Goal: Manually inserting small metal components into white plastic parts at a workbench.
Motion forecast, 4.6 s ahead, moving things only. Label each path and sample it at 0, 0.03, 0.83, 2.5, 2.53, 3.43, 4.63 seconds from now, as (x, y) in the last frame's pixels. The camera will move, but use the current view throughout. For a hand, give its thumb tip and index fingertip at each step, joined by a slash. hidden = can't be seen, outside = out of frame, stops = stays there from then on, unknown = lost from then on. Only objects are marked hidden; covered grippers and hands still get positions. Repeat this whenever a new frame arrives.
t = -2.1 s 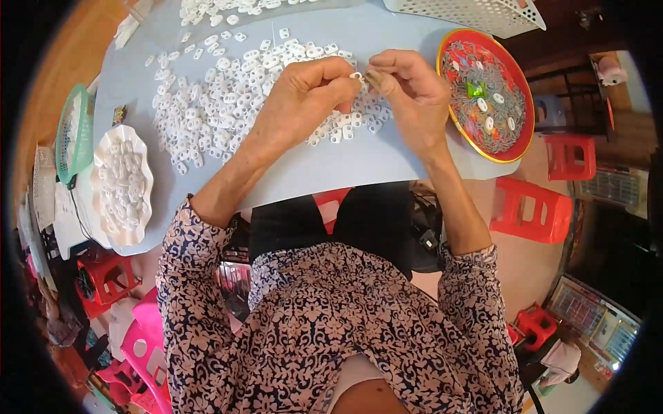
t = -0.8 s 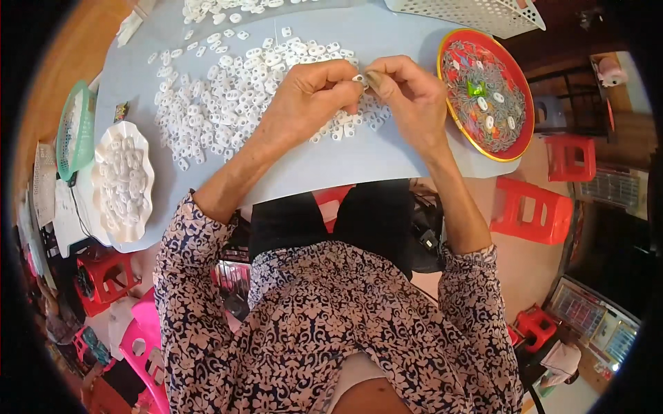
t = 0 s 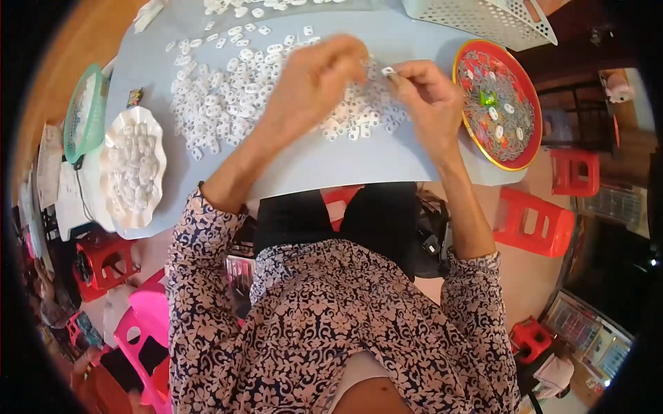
white plastic base piece: (388, 71) (391, 72) (382, 78) (395, 69) (395, 69) (380, 81) (380, 83)
white oval plastic cover: hidden hidden (327, 50) (378, 70) (378, 70) (372, 59) (373, 67)
left hand: (354, 68)/(366, 74) (340, 56)/(354, 60) (327, 53)/(330, 45) (367, 73)/(369, 60) (368, 73)/(371, 59) (360, 58)/(370, 75) (362, 63)/(371, 81)
right hand: (384, 79)/(385, 75) (387, 78)/(387, 73) (382, 85)/(380, 75) (402, 71)/(391, 63) (401, 71)/(391, 63) (384, 86)/(387, 65) (381, 86)/(385, 61)

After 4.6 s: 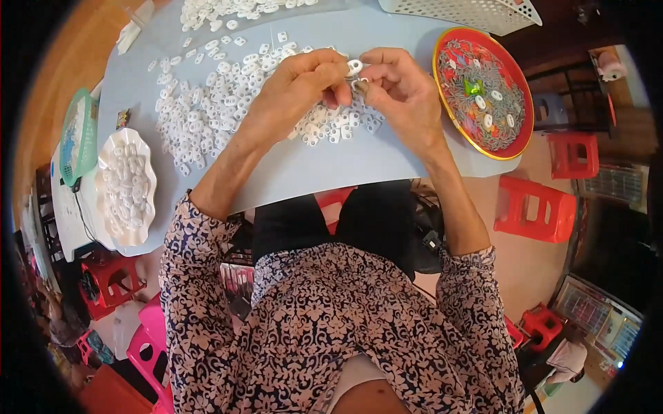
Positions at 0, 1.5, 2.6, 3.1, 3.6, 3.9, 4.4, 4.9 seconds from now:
white plastic base piece: (362, 83) (361, 82) (359, 85) (378, 53) hidden hidden hidden hidden
white oval plastic cover: (353, 67) (361, 78) (358, 83) (379, 52) hidden hidden hidden hidden
left hand: (342, 65)/(352, 82) (350, 72)/(349, 91) (350, 76)/(341, 91) (340, 90)/(343, 97) (210, 18)/(232, 22) (225, 20)/(243, 24) (250, 26)/(262, 32) (254, 28)/(267, 34)
right hand: (363, 86)/(365, 60) (349, 94)/(359, 71) (357, 90)/(357, 75) (372, 66)/(370, 54) (337, 4)/(335, 2) (315, 43)/(309, 39) (295, 58)/(293, 53) (318, 53)/(314, 47)

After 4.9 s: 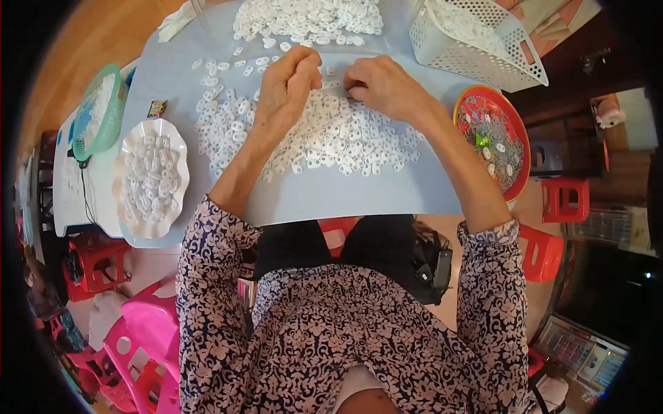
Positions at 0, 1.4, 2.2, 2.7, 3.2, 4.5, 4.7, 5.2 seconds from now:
white plastic base piece: hidden (341, 71) (346, 78) (350, 84) (352, 82) (351, 81) (353, 84) (281, 45)
left hand: (309, 58)/(317, 65) (329, 68)/(342, 88) (345, 85)/(352, 91) (346, 88)/(354, 96) (341, 78)/(353, 96) (348, 88)/(356, 97) (350, 93)/(354, 103) (281, 49)/(291, 56)
right hand: (354, 91)/(351, 84) (348, 69)/(346, 66) (353, 76)/(352, 79) (358, 77)/(353, 84) (359, 81)/(355, 79) (360, 82)/(359, 88) (362, 82)/(359, 91) (371, 65)/(370, 77)

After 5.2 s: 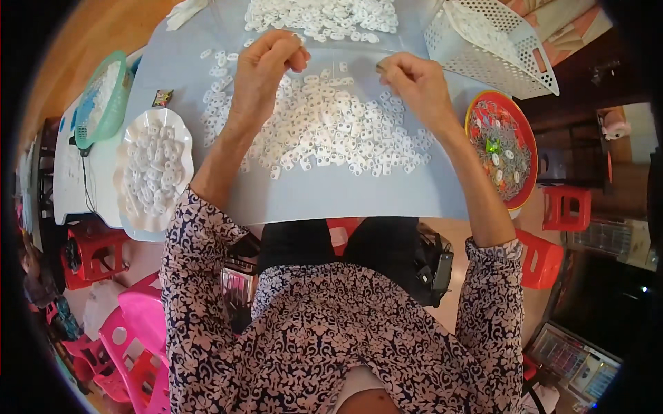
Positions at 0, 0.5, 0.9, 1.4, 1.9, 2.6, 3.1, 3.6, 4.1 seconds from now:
white plastic base piece: (297, 38) (290, 40) (291, 45) (287, 51) (281, 44) (321, 62) (359, 101) (364, 110) (361, 105)
left hand: (297, 42)/(306, 49) (288, 46)/(297, 54) (287, 49)/(297, 58) (284, 54)/(290, 64) (284, 46)/(292, 57) (311, 65)/(319, 72) (356, 106)/(362, 110) (358, 114)/(360, 124) (357, 110)/(359, 120)
right hand: (388, 64)/(386, 77) (345, 66)/(339, 59) (349, 76)/(348, 71) (369, 73)/(371, 71) (354, 67)/(353, 62) (426, 108)/(427, 105) (394, 105)/(388, 100) (382, 109)/(379, 91) (380, 107)/(381, 88)

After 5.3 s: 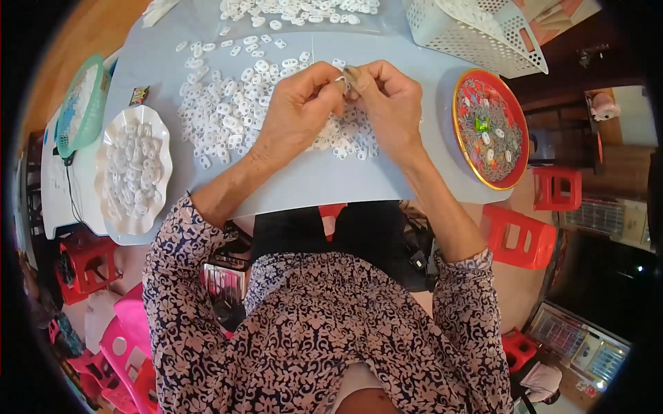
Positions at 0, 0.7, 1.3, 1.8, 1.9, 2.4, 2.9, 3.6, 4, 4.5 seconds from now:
white plastic base piece: (341, 79) (345, 77) (352, 77) (345, 73) (355, 79) hidden hidden (364, 95) stops
white oval plastic cover: hidden hidden hidden hidden hidden hidden (322, 79) (359, 80) stops
left hand: (339, 87)/(346, 95) (344, 88)/(351, 91) (346, 86)/(354, 92) (342, 79)/(351, 87) (331, 70)/(340, 76) (295, 77)/(300, 73) (315, 82)/(321, 73) (349, 74)/(357, 74) stops
right hand: (351, 72)/(351, 84) (359, 72)/(355, 84) (363, 74)/(360, 82) (355, 74)/(351, 80) (357, 76)/(354, 80) (369, 96)/(364, 93) (366, 98)/(360, 91) (368, 97)/(368, 77) (368, 100)/(371, 77) (367, 103)/(368, 76)

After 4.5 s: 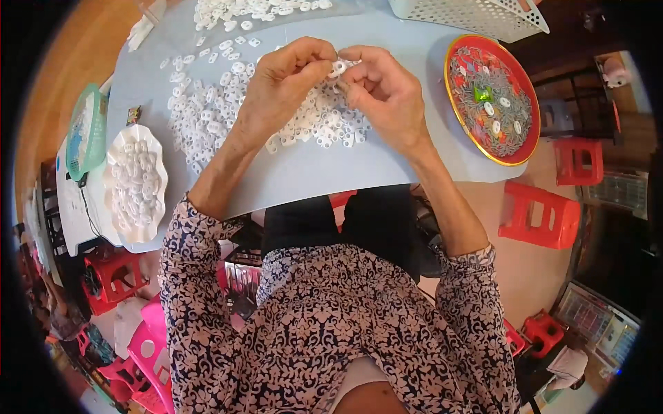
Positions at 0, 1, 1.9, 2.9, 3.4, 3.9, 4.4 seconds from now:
white oval plastic cover: (338, 68) (344, 74) (341, 69) (347, 83) (345, 88) stops
left hand: (326, 65)/(336, 60) (333, 70)/(340, 69) (326, 69)/(329, 84) (333, 80)/(328, 92) (330, 86)/(326, 98) stops
right hand: (348, 87)/(344, 59) (349, 86)/(350, 65) (350, 82)/(352, 63) (340, 98)/(349, 79) (339, 100)/(349, 83) (340, 101)/(352, 85) (335, 101)/(347, 84)

